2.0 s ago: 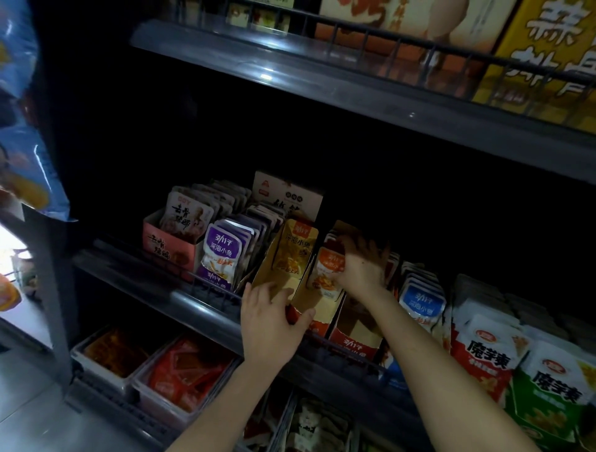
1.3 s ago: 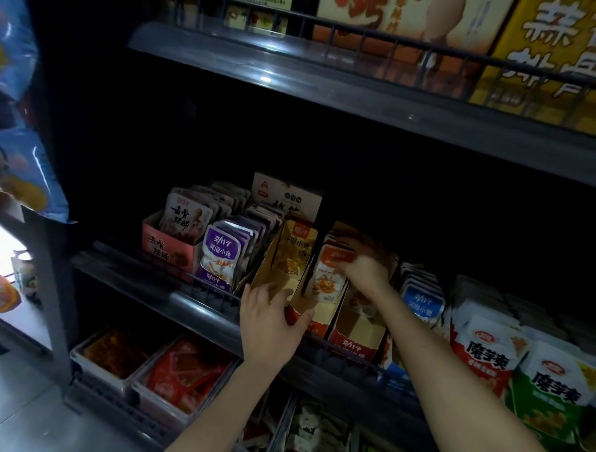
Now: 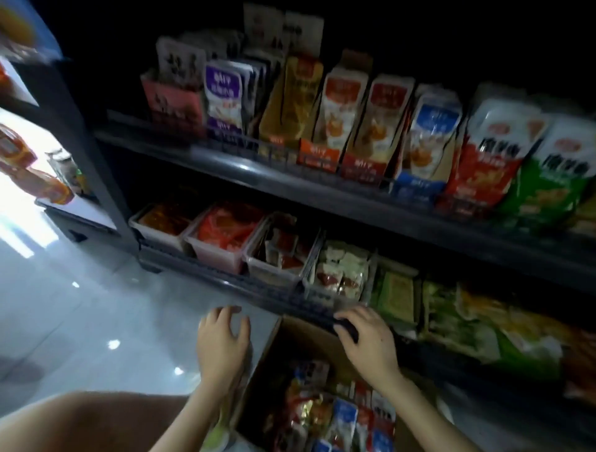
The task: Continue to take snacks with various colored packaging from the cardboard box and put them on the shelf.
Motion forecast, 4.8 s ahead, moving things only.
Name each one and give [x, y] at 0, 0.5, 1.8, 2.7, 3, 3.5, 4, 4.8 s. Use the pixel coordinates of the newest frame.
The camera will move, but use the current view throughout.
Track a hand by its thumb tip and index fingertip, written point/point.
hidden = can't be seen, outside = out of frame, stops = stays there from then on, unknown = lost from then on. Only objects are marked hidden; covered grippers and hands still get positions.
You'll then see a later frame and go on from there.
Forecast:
gold snack packet with orange label: hidden [313, 410] [281, 409] [272, 414] [279, 410] [313, 336] [357, 295] [451, 224]
olive and white konjac snack packet: hidden [338, 381] [338, 381] [328, 410] [351, 408] [336, 358] [410, 401] outside
blue and white snack packet: hidden [335, 410] [341, 421] [337, 430] [336, 433] [336, 433] [336, 433] hidden
left hand: [243, 317]/[238, 313] [258, 372]/[257, 354] [290, 393]/[287, 388] [282, 391]/[277, 392] [290, 389]/[284, 384] [334, 350]/[329, 346] [407, 338]/[386, 309] [515, 202]/[503, 190]
right hand: [334, 324]/[333, 319] [325, 411]/[333, 396] [349, 399]/[350, 385] [328, 423]/[341, 400] [352, 416]/[354, 406] [336, 381]/[335, 356] [409, 358]/[424, 311] outside

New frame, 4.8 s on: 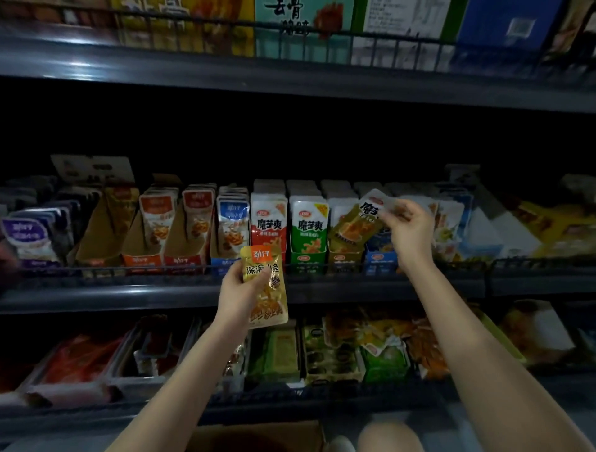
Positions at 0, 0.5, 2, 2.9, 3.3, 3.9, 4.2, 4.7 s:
gold snack packet with orange label: [265, 285] [277, 280] [139, 300] [102, 217] [103, 226] [118, 215] [119, 213] [96, 217]
olive and white konjac snack packet: [361, 220] [357, 227] [343, 235] stops
left hand: [270, 267]/[264, 260] [281, 263]/[275, 256] [157, 280]/[154, 272] [108, 261]/[83, 259] [89, 258]/[77, 255] [95, 259]/[82, 258] [96, 260]/[81, 257] [59, 301]/[72, 307]
right hand: [381, 213]/[386, 203] [382, 215]/[365, 208] [154, 273]/[150, 256] [110, 197]/[116, 185] [111, 211]/[113, 198] [153, 220]/[140, 202] [148, 212]/[135, 193] [160, 230]/[169, 221]

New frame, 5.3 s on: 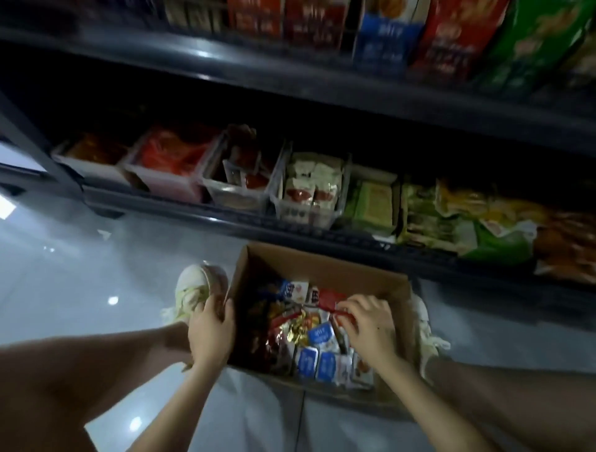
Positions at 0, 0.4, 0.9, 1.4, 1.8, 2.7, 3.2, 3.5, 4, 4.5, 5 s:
blue and white snack packet: [323, 338] [323, 338] [329, 324] [293, 326] [262, 324] [272, 316] [268, 314] [268, 307] [286, 281] [307, 204] [323, 20]
blue and white snack packet: [307, 363] [307, 363] [307, 363] [307, 363] [307, 363] [276, 337] [270, 343] [273, 331] [293, 281] [313, 212] [344, 101]
blue and white snack packet: [334, 368] [334, 368] [334, 368] [334, 368] [334, 368] [334, 368] [334, 369] [332, 325] [315, 300] [339, 242] [380, 69]
left hand: [227, 301]/[224, 300] [236, 306]/[224, 292] [236, 307]/[224, 293] [294, 317]/[291, 309] [265, 314]/[261, 307] [280, 321]/[278, 316] [274, 320]/[271, 316] [275, 311]/[274, 308] [301, 292]/[296, 280] [330, 243]/[323, 194] [359, 78]/[335, 19]
right hand: [341, 315]/[340, 308] [330, 346]/[335, 322] [332, 311]/[332, 314] [315, 312]/[312, 310] [310, 354]/[314, 357] [335, 323]/[332, 316] [335, 361]/[336, 355] [338, 319]/[337, 318] [326, 285]/[325, 287] [354, 220]/[364, 181] [374, 60]/outside

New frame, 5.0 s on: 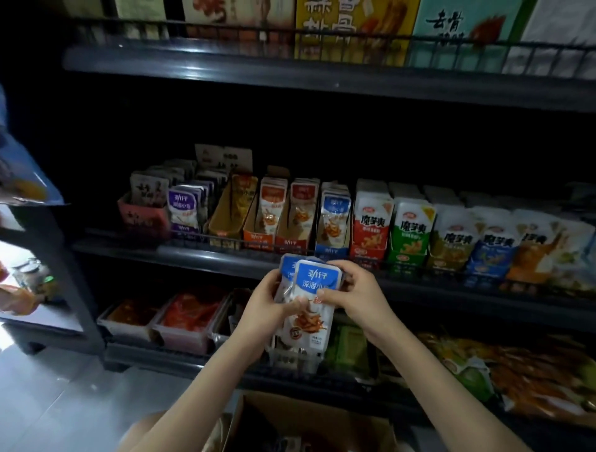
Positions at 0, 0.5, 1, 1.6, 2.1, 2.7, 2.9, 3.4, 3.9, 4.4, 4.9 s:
blue and white snack packet: [290, 278] [268, 241] [276, 244] [280, 244] [283, 241] [284, 243] [284, 244] [285, 245] [284, 245] [281, 244] [279, 244]
blue and white snack packet: [311, 282] [323, 205] hidden hidden hidden hidden hidden hidden hidden hidden hidden
blue and white snack packet: [311, 305] [338, 199] [327, 208] [332, 227] [329, 218] [328, 226] [333, 227] [340, 228] [336, 221] [324, 226] [327, 229]
left hand: [308, 297]/[296, 269] [261, 231]/[262, 220] [270, 233]/[272, 226] [275, 233]/[275, 224] [276, 230]/[275, 221] [278, 233]/[279, 224] [279, 234]/[279, 225] [281, 237]/[281, 227] [281, 236]/[281, 225] [277, 234]/[276, 225] [274, 235]/[275, 225]
right hand: [313, 291]/[320, 264] [345, 193]/[347, 165] [330, 199]/[329, 186] [338, 227]/[335, 205] [338, 213]/[334, 199] [338, 223]/[341, 230] [351, 228]/[355, 235] [355, 231]/[350, 222] [349, 208]/[339, 202] [317, 214]/[321, 213] [317, 219]/[320, 223]

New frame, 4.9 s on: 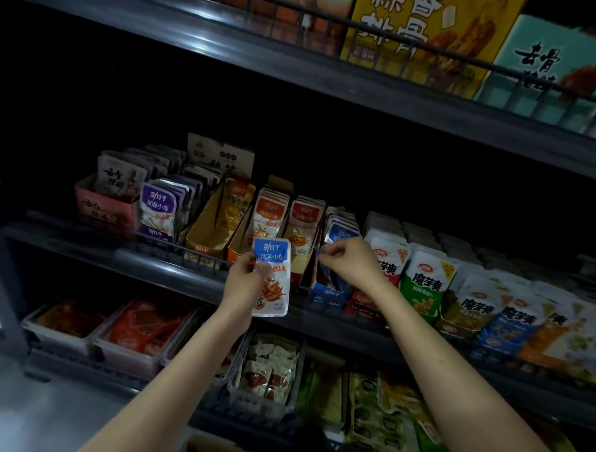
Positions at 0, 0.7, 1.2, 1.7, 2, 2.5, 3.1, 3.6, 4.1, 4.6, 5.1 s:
blue and white snack packet: [270, 277] [275, 276] [277, 276] [277, 271] [275, 272] [277, 272] [288, 266] [319, 263] [336, 253] [335, 258] [342, 268]
blue and white snack packet: [331, 267] [337, 258] [337, 260] [337, 258] [335, 258] [333, 252] [335, 253] [343, 265] hidden hidden hidden
left hand: [267, 265]/[270, 252] [272, 263]/[272, 252] [274, 263]/[275, 254] [272, 259]/[274, 248] [272, 258]/[272, 248] [274, 258]/[276, 249] [284, 252]/[288, 242] [314, 254]/[309, 242] [279, 284]/[283, 274] [275, 285]/[283, 273] [235, 360]/[240, 345]
right hand: [320, 252]/[322, 257] [350, 233]/[331, 212] [345, 234]/[334, 229] [336, 235]/[333, 221] [340, 247]/[329, 226] [345, 236]/[333, 217] [348, 230]/[342, 224] [322, 244]/[320, 232] [342, 233]/[343, 225] [343, 236]/[346, 219] [341, 353]/[348, 344]

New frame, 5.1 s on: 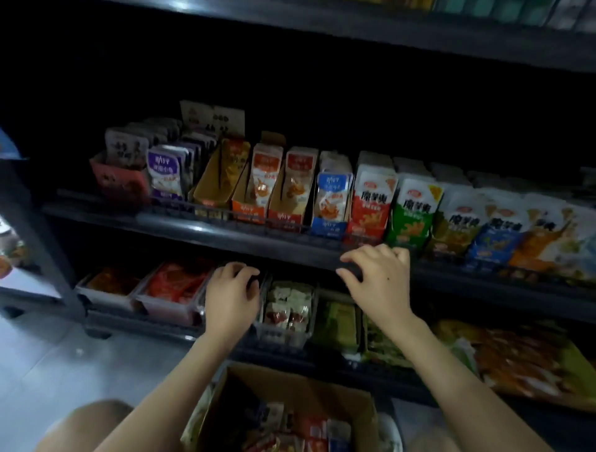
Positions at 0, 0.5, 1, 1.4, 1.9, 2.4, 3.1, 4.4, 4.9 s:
blue and white snack packet: [339, 436] [339, 436] outside outside [314, 434] [244, 426] [235, 418] [244, 207] [235, 189]
red and white snack packet: hidden outside outside outside outside outside outside [309, 161] [294, 172]
left hand: [250, 288]/[253, 275] [214, 450]/[207, 427] [215, 446]/[202, 414] [215, 444]/[202, 412] [229, 435]/[226, 417] [238, 426]/[235, 415] [230, 416]/[226, 404] [244, 200]/[241, 190] [238, 182]/[234, 173]
right hand: [337, 269]/[343, 261] outside outside/[335, 446] outside/[323, 442] [323, 435]/[324, 429] outside/[295, 451] outside [317, 153]/[320, 141] [299, 164]/[301, 153]

